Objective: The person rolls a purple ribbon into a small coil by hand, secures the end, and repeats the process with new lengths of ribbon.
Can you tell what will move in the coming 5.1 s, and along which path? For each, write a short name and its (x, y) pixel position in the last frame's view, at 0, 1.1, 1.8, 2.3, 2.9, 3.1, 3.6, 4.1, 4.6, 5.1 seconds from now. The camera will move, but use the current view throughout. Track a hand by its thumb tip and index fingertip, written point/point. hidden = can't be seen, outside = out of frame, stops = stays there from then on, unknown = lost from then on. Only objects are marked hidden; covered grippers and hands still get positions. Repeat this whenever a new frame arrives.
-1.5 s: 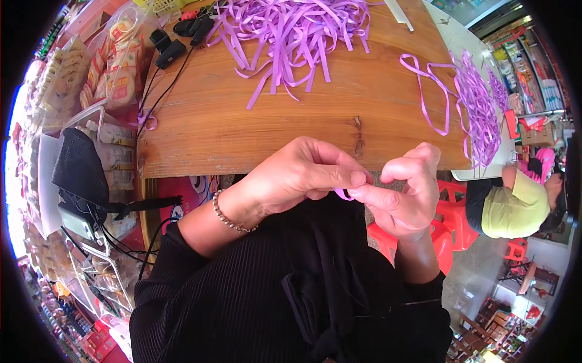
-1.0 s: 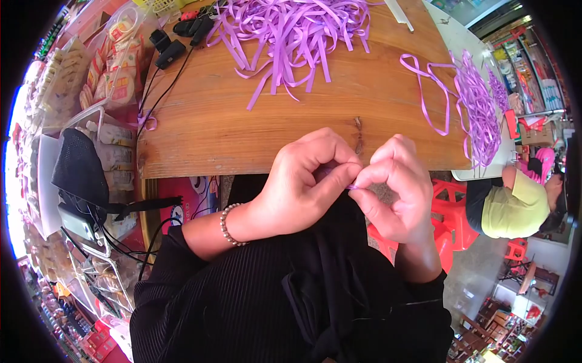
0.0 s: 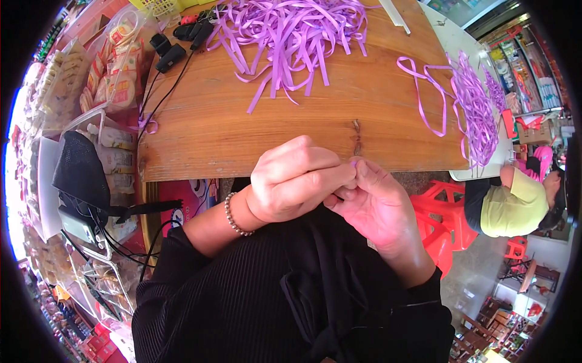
purple ribbon with small clasp ends: (353, 165) (346, 169) (345, 179) (340, 191) (343, 193) (344, 198) (348, 189) (350, 175) stops
left hand: (342, 174)/(350, 168) (337, 174)/(345, 164) (343, 175)/(339, 172) (340, 187)/(338, 180) (337, 192)/(335, 184) (337, 198)/(334, 187) (344, 193)/(337, 183) (343, 188)/(337, 179) (341, 179)/(342, 176) (340, 179)/(340, 175)
right hand: (366, 161)/(354, 170) (355, 167)/(348, 168) (344, 186)/(355, 183) (350, 188)/(355, 187) (350, 186)/(355, 184) (349, 192)/(354, 189) (355, 181)/(361, 183) (366, 173)/(373, 174) (356, 182)/(361, 171) (355, 176)/(361, 173)

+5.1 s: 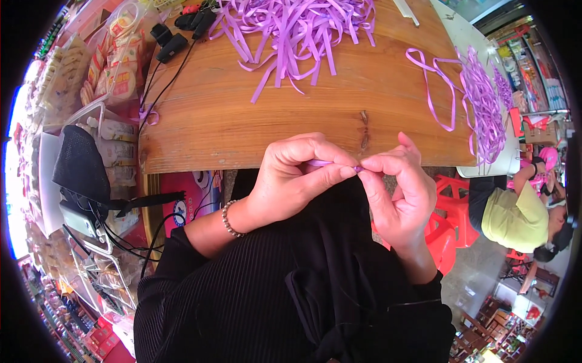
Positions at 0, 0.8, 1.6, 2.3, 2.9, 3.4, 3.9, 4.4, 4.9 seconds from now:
purple ribbon with small clasp ends: (355, 168) (358, 170) (353, 172) (351, 168) (344, 173) (356, 169) (349, 169) (349, 160) (353, 150)
left hand: (347, 173)/(347, 168) (347, 171)/(347, 172) (346, 174)/(341, 173) (348, 170)/(345, 168) (347, 174)/(345, 174) (346, 168)/(345, 168) (341, 166)/(341, 167) (343, 166)/(345, 160) (343, 152)/(345, 154)
right hand: (362, 169)/(370, 167) (359, 173)/(362, 165) (366, 176)/(369, 173) (363, 186)/(367, 161) (363, 180)/(367, 175) (357, 175)/(359, 173) (362, 172)/(357, 172) (363, 168)/(362, 160) (363, 159)/(365, 146)

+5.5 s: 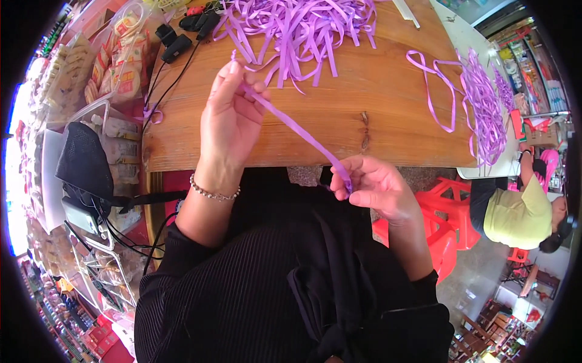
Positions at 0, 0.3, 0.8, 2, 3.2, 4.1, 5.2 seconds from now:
purple ribbon with small clasp ends: (298, 130) (286, 133) (329, 149) (312, 136) (334, 155) (339, 176) (343, 182)
left hand: (230, 67)/(241, 62) (209, 72)/(216, 66) (316, 173)/(320, 162) (322, 151)/(332, 148) (208, 102)/(226, 90) (324, 174)/(324, 167) (328, 189)/(330, 187)
right hand: (351, 195)/(338, 171) (358, 186)/(343, 165) (355, 160)/(349, 147) (332, 159)/(329, 154) (479, 188)/(479, 180) (354, 186)/(356, 174) (351, 181)/(353, 174)

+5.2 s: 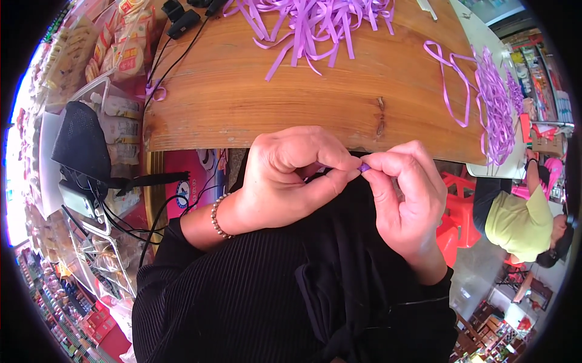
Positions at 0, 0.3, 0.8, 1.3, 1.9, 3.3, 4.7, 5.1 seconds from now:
purple ribbon with small clasp ends: (362, 168) (357, 164) (360, 171) (350, 149) (340, 163) (362, 160) (360, 175) (363, 167)
left hand: (345, 174)/(348, 173) (343, 153)/(348, 154) (355, 161)/(372, 139) (343, 131)/(346, 130) (315, 98)/(317, 95) (352, 162)/(356, 158) (355, 174)/(354, 178) (352, 162)/(360, 174)
right hand: (370, 167)/(374, 160) (377, 157)/(377, 149) (362, 159)/(368, 151) (353, 167)/(356, 144) (402, 148)/(401, 128) (371, 160)/(379, 152) (368, 174)/(375, 169) (368, 169)/(379, 151)

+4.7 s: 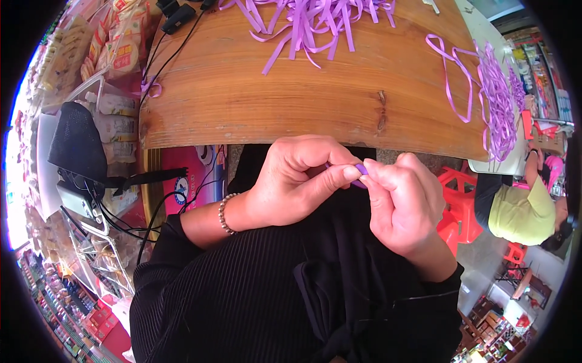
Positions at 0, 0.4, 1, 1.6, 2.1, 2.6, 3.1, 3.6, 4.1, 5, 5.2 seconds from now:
purple ribbon with small clasp ends: (360, 172) (364, 164) (363, 165) (341, 132) (331, 111) (340, 134) (369, 156) stops
left hand: (355, 172)/(354, 176) (352, 160)/(360, 172) (351, 148)/(358, 150) (211, 75)/(220, 57) (183, 66)/(192, 41) (212, 61)/(220, 42) (342, 142)/(342, 139) (353, 154)/(355, 145) (355, 156)/(356, 148) (354, 162)/(360, 153) (356, 155)/(364, 146)
right hand: (368, 172)/(376, 167) (369, 166)/(380, 148) (390, 148)/(393, 127) (470, 139)/(465, 124) (477, 139)/(471, 130) (479, 160)/(471, 150) (389, 163)/(395, 146) (378, 162)/(384, 147) (378, 159)/(381, 148) (373, 166)/(381, 162) (372, 167)/(381, 154)

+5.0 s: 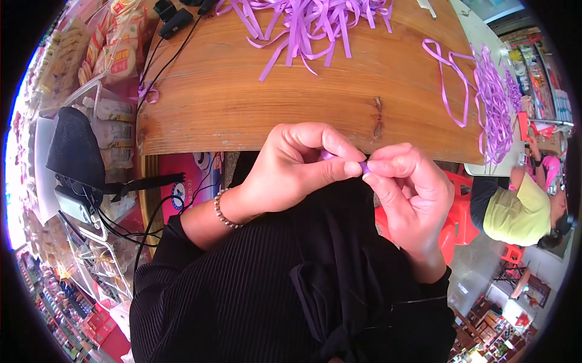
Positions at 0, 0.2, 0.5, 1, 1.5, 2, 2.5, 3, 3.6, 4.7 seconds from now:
purple ribbon with small clasp ends: (364, 167) (366, 165) (365, 162) (364, 167) (365, 163) (363, 162) (364, 165) (361, 164) (359, 160) (356, 183)
left hand: (352, 170)/(357, 162) (353, 164)/(361, 155) (352, 163)/(358, 156) (351, 168)/(353, 167) (348, 162)/(351, 164) (351, 161)/(360, 157) (353, 168)/(353, 162) (357, 165)/(355, 161) (345, 145)/(354, 159) (349, 185)/(350, 177)
right hand: (370, 174)/(378, 170) (369, 175)/(378, 163) (367, 170)/(377, 157) (365, 167)/(376, 163) (363, 163)/(374, 161) (368, 162)/(376, 156) (360, 164)/(372, 159) (366, 160)/(364, 163) (364, 163)/(372, 154) (361, 176)/(360, 185)

